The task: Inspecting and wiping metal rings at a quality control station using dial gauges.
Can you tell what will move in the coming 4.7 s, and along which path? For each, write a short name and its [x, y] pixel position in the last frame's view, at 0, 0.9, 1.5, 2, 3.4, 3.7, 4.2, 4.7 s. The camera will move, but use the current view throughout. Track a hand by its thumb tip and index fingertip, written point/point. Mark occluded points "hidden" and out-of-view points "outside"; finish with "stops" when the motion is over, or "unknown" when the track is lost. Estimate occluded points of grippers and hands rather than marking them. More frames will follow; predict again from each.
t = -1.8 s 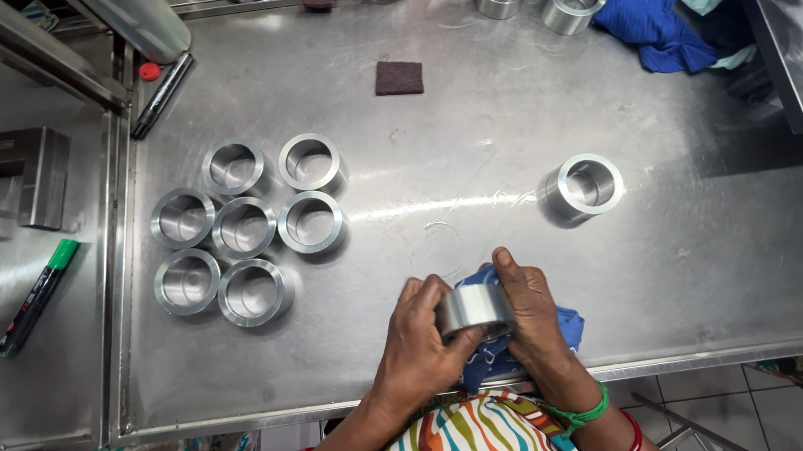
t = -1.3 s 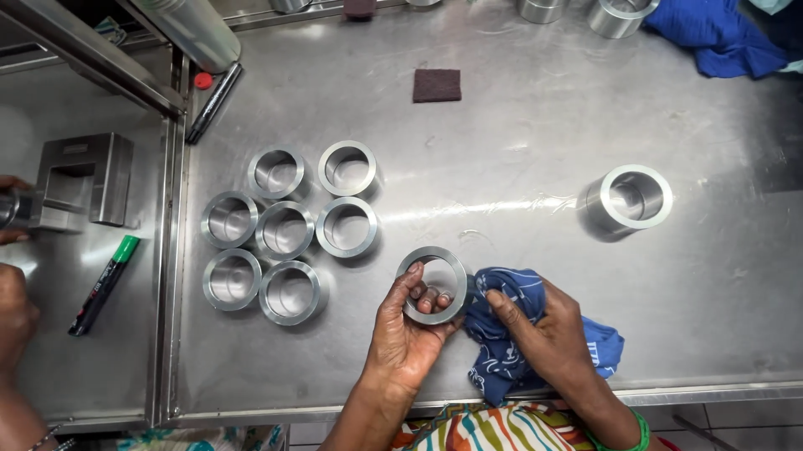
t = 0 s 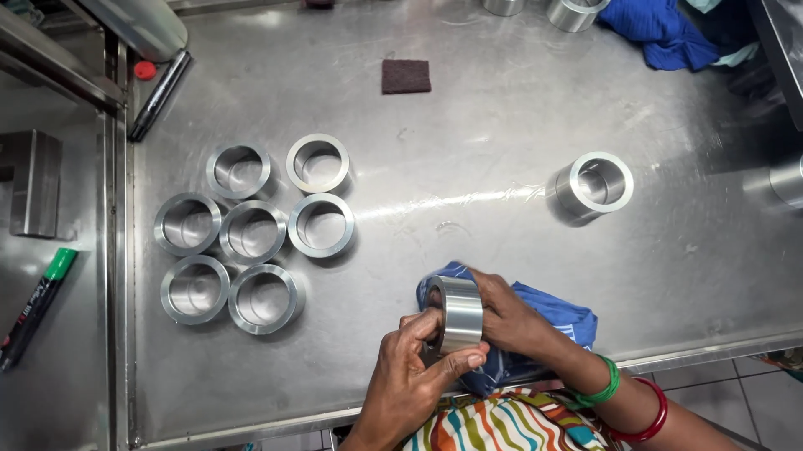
shiny steel ring: [454, 312] [312, 305] [264, 305] stops
shiny steel ring: [596, 185] [596, 185] [524, 208] [429, 281] [437, 347] [445, 328] [417, 288] [384, 343]
blue cloth with white print: [521, 326] [569, 305] [519, 292] [517, 292] [489, 318] [507, 331] [507, 324] [497, 316]
left hand: [480, 353]/[474, 334] [372, 328]/[348, 316] [363, 315]/[369, 293] [443, 310]/[442, 300] [397, 286]/[418, 279] [423, 273]/[443, 272] [365, 261]/[400, 258] [389, 333]/[415, 299]
right hand: [448, 305]/[439, 290] [600, 245]/[604, 234] [539, 242]/[540, 224] [534, 243]/[531, 226] [446, 286]/[451, 298] [454, 268]/[451, 299] [467, 267]/[446, 287] [542, 275]/[544, 286]

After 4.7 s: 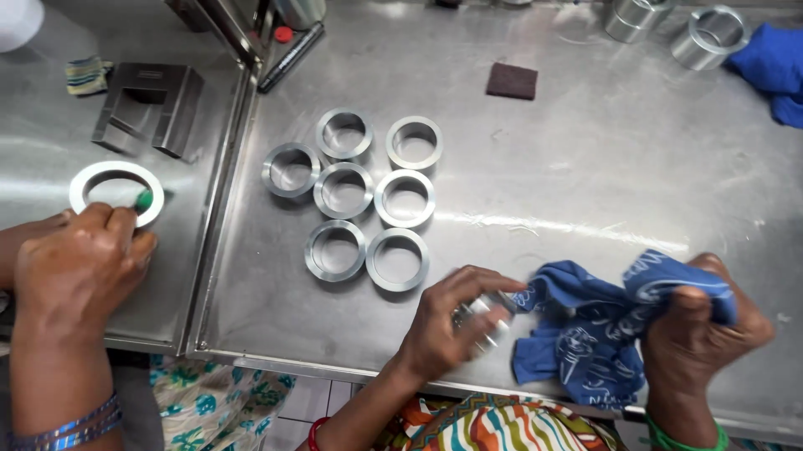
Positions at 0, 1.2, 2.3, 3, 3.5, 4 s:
shiny steel ring: [483, 321] [379, 253] stops
blue cloth with white print: [602, 326] hidden [587, 356] [509, 319] [449, 315] [399, 305]
plain royal blue cloth: [772, 69] [772, 69] [772, 69] [772, 69] [772, 69] outside
left hand: [495, 312]/[517, 289] [560, 287]/[575, 253] [386, 327]/[386, 318] [200, 267]/[200, 273] [161, 161]/[165, 160] [245, 192]/[248, 186]

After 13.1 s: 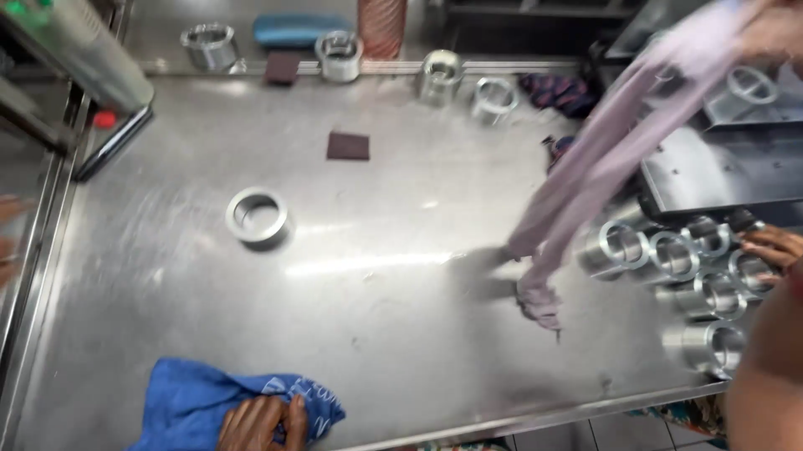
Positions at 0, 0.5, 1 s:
blue cloth with white print: [226, 403] [244, 395] [226, 389]
pale lilac cloth: [609, 157] [419, 346] [343, 252]
left hand: [287, 413]/[281, 437] [248, 271]/[240, 271] [234, 267]/[225, 272]
right hand: [712, 68]/[708, 18] [339, 400]/[304, 351] [307, 245]/[317, 198]

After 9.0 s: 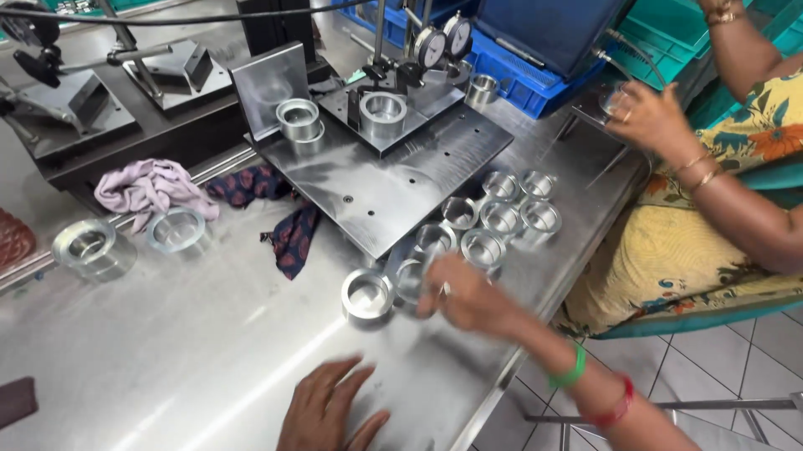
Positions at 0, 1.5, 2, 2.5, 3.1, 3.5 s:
shiny steel ring: hidden [444, 95] [434, 75] [436, 114] [369, 376] [283, 415]
right hand: [427, 298]/[432, 298] [439, 110]/[445, 99] [415, 95]/[422, 80] [427, 144]/[439, 125] [398, 406]/[392, 393] [469, 284]/[474, 261]

